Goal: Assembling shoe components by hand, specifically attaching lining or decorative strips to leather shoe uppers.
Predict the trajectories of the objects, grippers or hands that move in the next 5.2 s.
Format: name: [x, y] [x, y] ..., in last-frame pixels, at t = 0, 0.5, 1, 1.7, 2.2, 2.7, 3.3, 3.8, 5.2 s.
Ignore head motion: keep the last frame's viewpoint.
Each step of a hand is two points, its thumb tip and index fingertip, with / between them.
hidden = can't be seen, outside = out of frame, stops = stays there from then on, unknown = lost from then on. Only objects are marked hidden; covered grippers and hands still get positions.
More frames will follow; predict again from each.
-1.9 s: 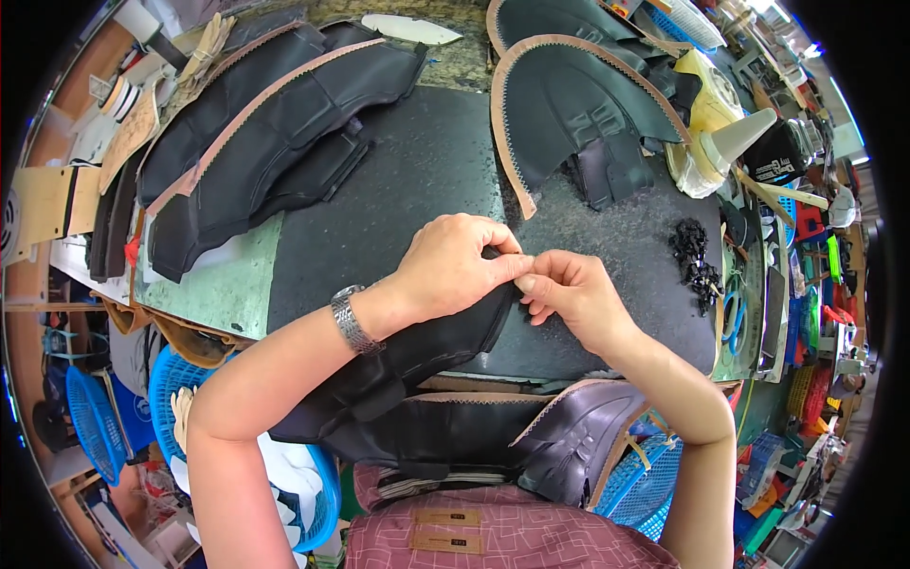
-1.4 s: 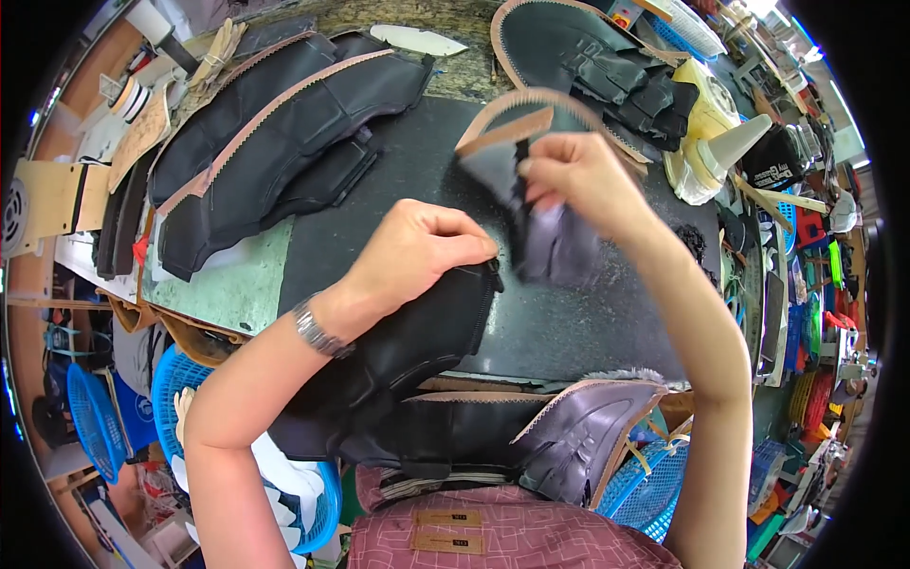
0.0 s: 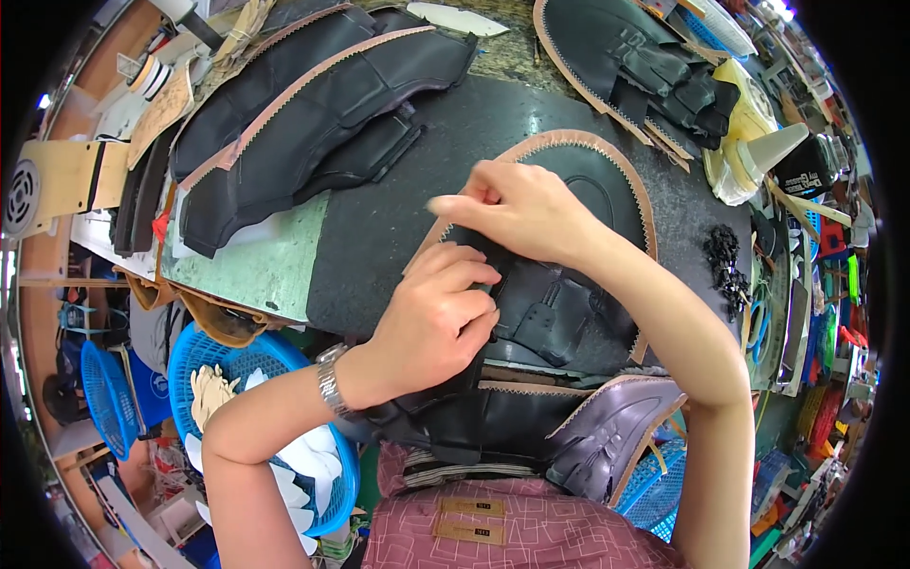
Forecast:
black leather side panel with tan strip: [427, 405] [406, 420] [405, 402] [401, 390] [403, 381] [425, 421] [435, 426] [436, 437] [475, 367]
black leather vamp with tan trim: [562, 263] [546, 268] [576, 240] [573, 234] [578, 245] [593, 262] [594, 264] [575, 267] [618, 282]
left hand: [486, 315]/[483, 311] [475, 341]/[475, 336] [462, 318]/[459, 314] [475, 301]/[472, 297] [480, 290]/[475, 288] [513, 359]/[515, 353] [521, 365]/[518, 360] [518, 366]/[517, 361] [536, 283]/[529, 284]
right hand: [444, 209]/[479, 216] [489, 241]/[479, 235] [508, 250]/[510, 243] [519, 257]/[513, 248] [565, 259]/[562, 252] [592, 310]/[583, 301] [578, 316]/[560, 285] [564, 305]/[569, 287] [554, 324]/[525, 245]

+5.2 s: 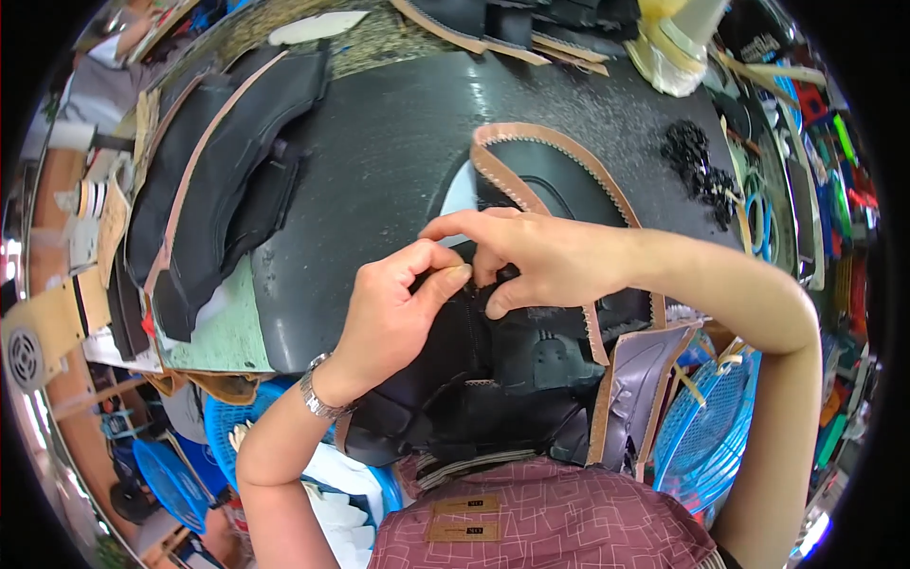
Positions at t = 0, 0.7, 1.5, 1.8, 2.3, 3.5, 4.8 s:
black leather side panel with tan strip: [419, 377] [420, 374] [415, 384] [421, 388] [422, 389] [395, 375] [449, 428]
black leather vamp with tan trim: [547, 242] [544, 248] [534, 235] [535, 235] [539, 233] [436, 168] [611, 377]
left hand: [459, 271]/[455, 273] [460, 298]/[454, 294] [467, 275]/[462, 284] [472, 277]/[460, 282] [474, 278]/[461, 292] [378, 213]/[380, 197] [517, 255]/[518, 191]
right hand: [495, 307]/[435, 235] [482, 311]/[437, 253] [510, 329]/[499, 318] [518, 324]/[502, 311] [519, 310]/[501, 294] [530, 337]/[516, 323] [675, 155]/[671, 134]

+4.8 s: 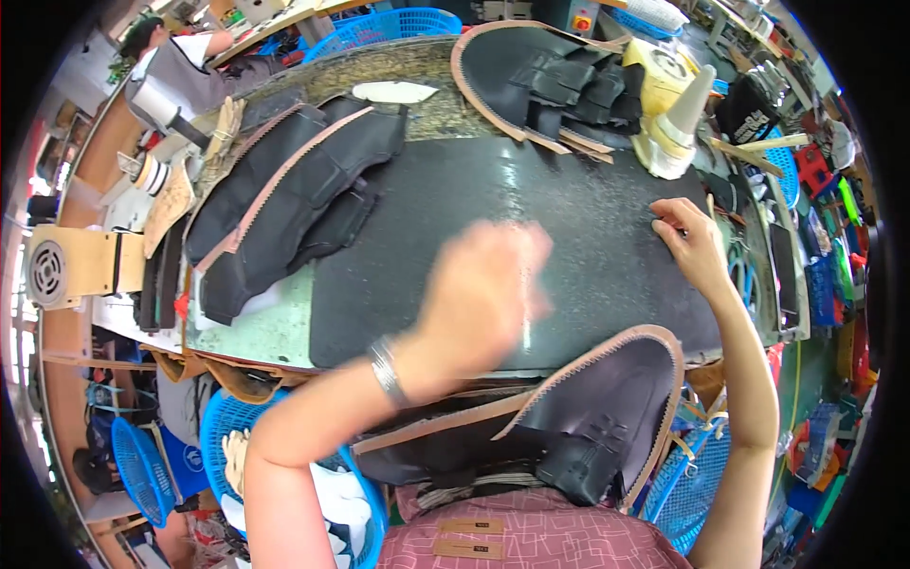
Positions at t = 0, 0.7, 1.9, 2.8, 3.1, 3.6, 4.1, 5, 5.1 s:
black leather side panel with tan strip: [291, 199] [368, 228] [450, 341] [450, 336] [439, 342] [411, 368] [404, 418] stops
black leather vamp with tan trim: [533, 83] [533, 83] [533, 83] [533, 83] [533, 83] [491, 121] [480, 234] [492, 230] [492, 229]
small black zipper slider: hidden hidden [527, 248] [519, 243] [502, 260] [470, 290] hidden hidden hidden
left hand: [526, 292]/[531, 240] [436, 180]/[432, 141] [513, 249]/[510, 247] [512, 244]/[504, 244] [511, 249]/[510, 252] [462, 277]/[458, 277] [492, 314]/[485, 304] [452, 319]/[447, 316] [456, 321]/[450, 317]
right hand: [658, 223]/[656, 206] [647, 225]/[651, 213] [530, 232]/[525, 190] [530, 253]/[520, 187] [517, 254]/[514, 197] [514, 168]/[520, 161] [428, 235]/[402, 232] [515, 256]/[486, 243] [523, 253]/[492, 243]

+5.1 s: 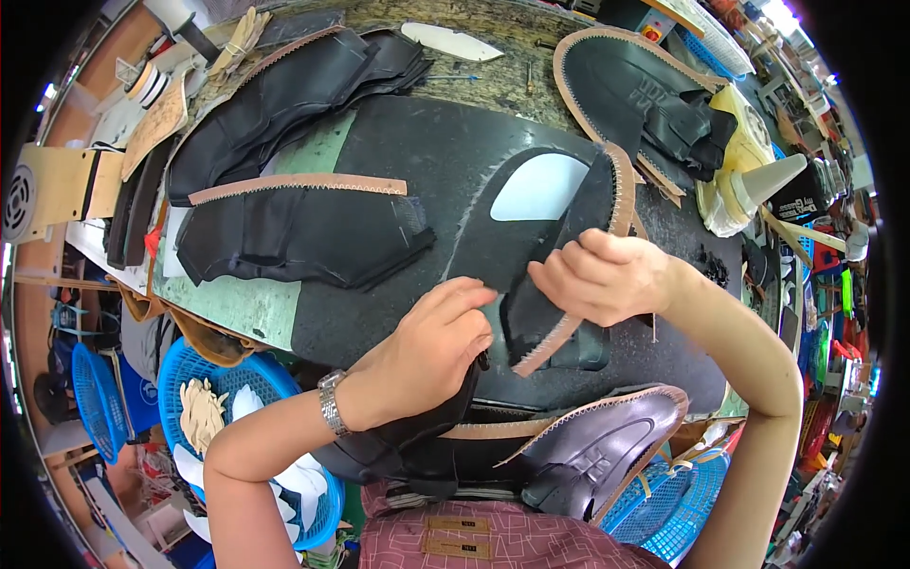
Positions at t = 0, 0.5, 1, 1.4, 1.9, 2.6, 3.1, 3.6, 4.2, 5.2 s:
black leather side panel with tan strip: [405, 434] [421, 419] [427, 419] [422, 399] [448, 380] [449, 381] [450, 388] [433, 401] stops
black leather vamp with tan trim: [547, 242] [563, 238] [577, 251] [580, 260] [586, 274] [585, 275] [598, 264] [582, 269] stops
left hand: [486, 338]/[481, 333] [518, 318]/[511, 313] [521, 323]/[517, 318] [495, 280]/[486, 282] [504, 279]/[493, 280] [509, 285]/[498, 286] [515, 303]/[502, 302] [521, 295]/[507, 298] stops
right hand: [573, 279]/[547, 260] [589, 294]/[561, 270] [547, 291]/[547, 262] [541, 293]/[531, 276] [527, 308]/[500, 237] [528, 304]/[496, 221] [536, 313]/[531, 263] [555, 338]/[545, 313] [551, 336]/[545, 319] [554, 354]/[542, 337]

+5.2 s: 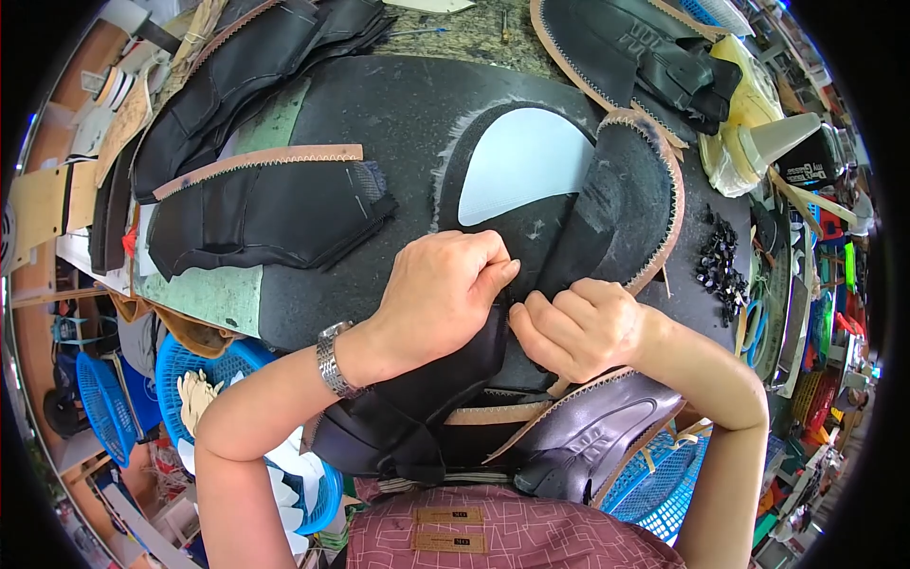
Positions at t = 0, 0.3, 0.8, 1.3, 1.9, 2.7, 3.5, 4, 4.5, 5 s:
black leather side panel with tan strip: [415, 387] [411, 386] [402, 394] [415, 407] [404, 387] [418, 378] [411, 398] [411, 394] [393, 392] [410, 418]
black leather vamp with tan trim: [569, 230] [583, 249] [572, 247] [577, 263] [570, 244] [567, 249] [566, 251] [580, 265] [561, 251] [586, 328]
cone-shaped glue pot cap: [775, 141] [775, 141] [775, 141] [775, 141] [828, 124] [799, 81] stops
black glue brush: hidden hidden hidden hidden [756, 147] [764, 189] [684, 166] [756, 153] [762, 146] [762, 146]
left hand: [509, 267]/[490, 269] [504, 262]/[489, 258] [514, 258]/[494, 253] [575, 182]/[546, 159] [517, 271]/[560, 245] [513, 278]/[559, 250] [520, 287]/[560, 254] [586, 272]/[614, 201] [543, 150]/[525, 97] [507, 305]/[561, 265]
right hand: [543, 329]/[527, 312] [532, 369]/[540, 358] [521, 352]/[520, 339] [775, 174]/[802, 157] unknown

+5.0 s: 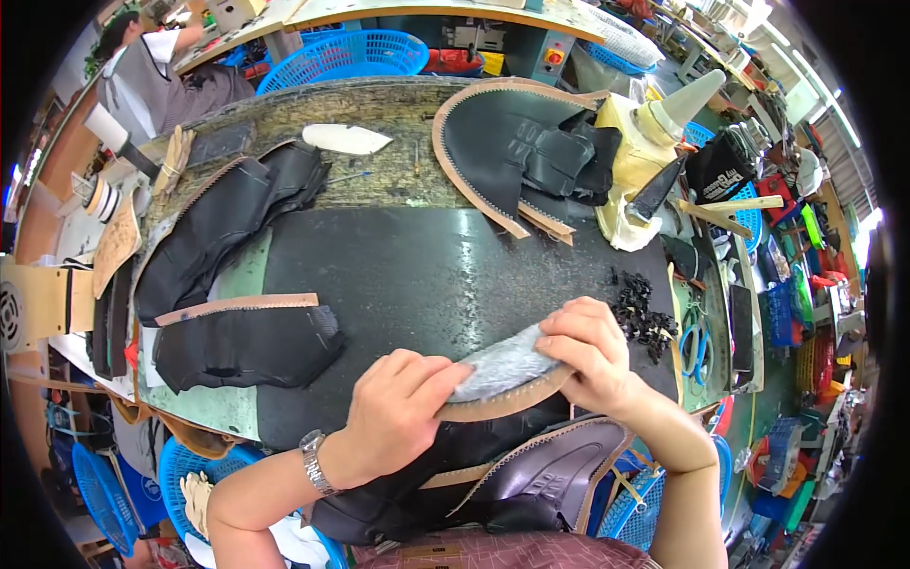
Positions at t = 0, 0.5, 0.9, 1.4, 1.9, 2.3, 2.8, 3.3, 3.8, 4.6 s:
black leather side panel with tan strip: [384, 491] [381, 487] [378, 493] [353, 497] [394, 518] [403, 513] stops
black leather vamp with tan trim: [498, 405] [508, 403] [509, 412] [474, 370] [549, 485] [556, 472] stops
black leather side panel with tan strip: [245, 344] [245, 344] [245, 344] [245, 344] [245, 344] [322, 393] [388, 393] [410, 395] [414, 401] [388, 410]
small black zipper slider: hidden hidden hidden hidden hidden hidden [573, 272] [497, 295] hidden hidden
left hand: [435, 399]/[463, 366] [498, 394]/[494, 378] [488, 395]/[491, 397] [389, 335]/[402, 303] [389, 350]/[401, 289] [375, 363]/[372, 343] [463, 300]/[463, 292] [485, 309]/[482, 302] [475, 301]/[473, 303] [478, 313]/[476, 318]
right hand: [544, 359]/[538, 336] [544, 393]/[553, 391] [548, 402]/[553, 408] [540, 241]/[539, 207] [620, 428]/[640, 379] [621, 295]/[627, 283] [580, 282]/[578, 268] [497, 281]/[488, 273] [496, 321]/[492, 308] [491, 353]/[483, 347]

